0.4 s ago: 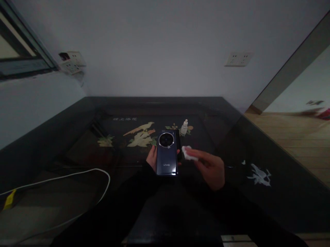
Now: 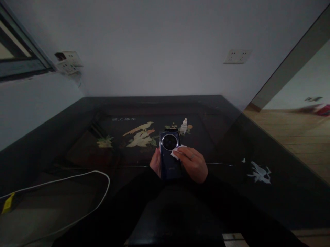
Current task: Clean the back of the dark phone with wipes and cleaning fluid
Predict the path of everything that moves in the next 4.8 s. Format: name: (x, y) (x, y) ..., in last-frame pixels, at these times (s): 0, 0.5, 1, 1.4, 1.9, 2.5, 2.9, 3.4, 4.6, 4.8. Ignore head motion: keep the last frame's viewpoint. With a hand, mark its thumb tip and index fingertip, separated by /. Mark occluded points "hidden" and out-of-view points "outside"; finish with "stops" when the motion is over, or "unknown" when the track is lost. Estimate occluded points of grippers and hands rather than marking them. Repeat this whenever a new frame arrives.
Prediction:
dark blue smartphone: (170, 156) (166, 151) (166, 152) (166, 152) (168, 152) (166, 153) (168, 152) (169, 140) stops
white folded wipe: (177, 152) (168, 181) (191, 143) (186, 139) (185, 139) (191, 142) stops
black phone case: (172, 130) (172, 130) (172, 130) (172, 130) (172, 130) (172, 130) (172, 130) (172, 130) (163, 140) (163, 138)
left hand: (164, 146)/(172, 144) (154, 145)/(169, 142) (153, 144)/(165, 140) (155, 144)/(168, 140) (155, 145)/(169, 142) (155, 143)/(166, 140) (156, 143)/(168, 140) (174, 139)/(163, 126) (163, 140)/(160, 136) (165, 140)/(160, 131)
right hand: (180, 157)/(172, 153) (173, 183)/(167, 184) (194, 137)/(191, 136) (188, 142)/(186, 134) (180, 149)/(180, 138) (190, 141)/(187, 133) (180, 147)/(179, 138) (172, 150)/(175, 132) (177, 139)/(179, 127) (176, 139)/(180, 126)

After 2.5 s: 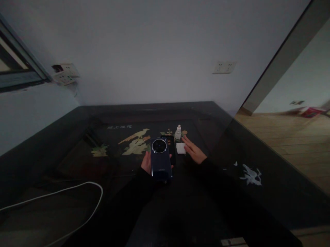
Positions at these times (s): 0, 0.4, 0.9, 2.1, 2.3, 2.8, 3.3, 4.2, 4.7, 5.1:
dark blue smartphone: (161, 159) (162, 159) (163, 147) (168, 147) (166, 146) (167, 146) (162, 144) (161, 145) (167, 149) (175, 157)
black phone case: (171, 149) (171, 149) (171, 149) (159, 147) (157, 145) (158, 147) (160, 146) (160, 146) (166, 149) (176, 157)
left hand: (149, 150)/(160, 147) (150, 150)/(162, 146) (167, 145)/(157, 133) (158, 147)/(155, 142) (159, 146)/(155, 138) (161, 149)/(157, 139) (162, 149)/(154, 140) (160, 148)/(154, 137) (165, 152)/(159, 139) (173, 159)/(170, 143)
right hand: (183, 147)/(180, 139) (174, 153)/(173, 144) (165, 156)/(168, 139) (171, 145)/(173, 134) (170, 145)/(173, 132) (170, 145)/(173, 132) (164, 145)/(169, 132) (167, 158)/(166, 157) (174, 150)/(175, 152) (186, 139)/(178, 137)

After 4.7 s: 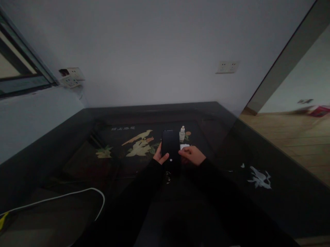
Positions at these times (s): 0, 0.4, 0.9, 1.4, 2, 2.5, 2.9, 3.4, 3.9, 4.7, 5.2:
dark blue smartphone: (171, 150) (180, 158) (179, 158) (172, 151) (170, 150) stops
black phone case: (171, 151) (180, 159) (179, 158) (172, 152) (170, 150) stops
left hand: (169, 153)/(163, 140) (177, 161)/(174, 144) (177, 161)/(173, 144) (171, 153)/(164, 142) (169, 149)/(163, 145) (169, 148)/(161, 143) (169, 148)/(160, 142) (171, 162)/(165, 145) (172, 163)/(165, 146) (172, 163)/(164, 145) (168, 154)/(160, 141)
right hand: (178, 152)/(179, 154) (191, 140)/(182, 138) (188, 140)/(183, 138) (178, 152)/(178, 143) (175, 152)/(172, 146) (175, 148)/(175, 145) (174, 148)/(175, 142) (189, 151)/(184, 146) (184, 149)/(181, 142) (180, 143)/(181, 138) (182, 142)/(186, 132)

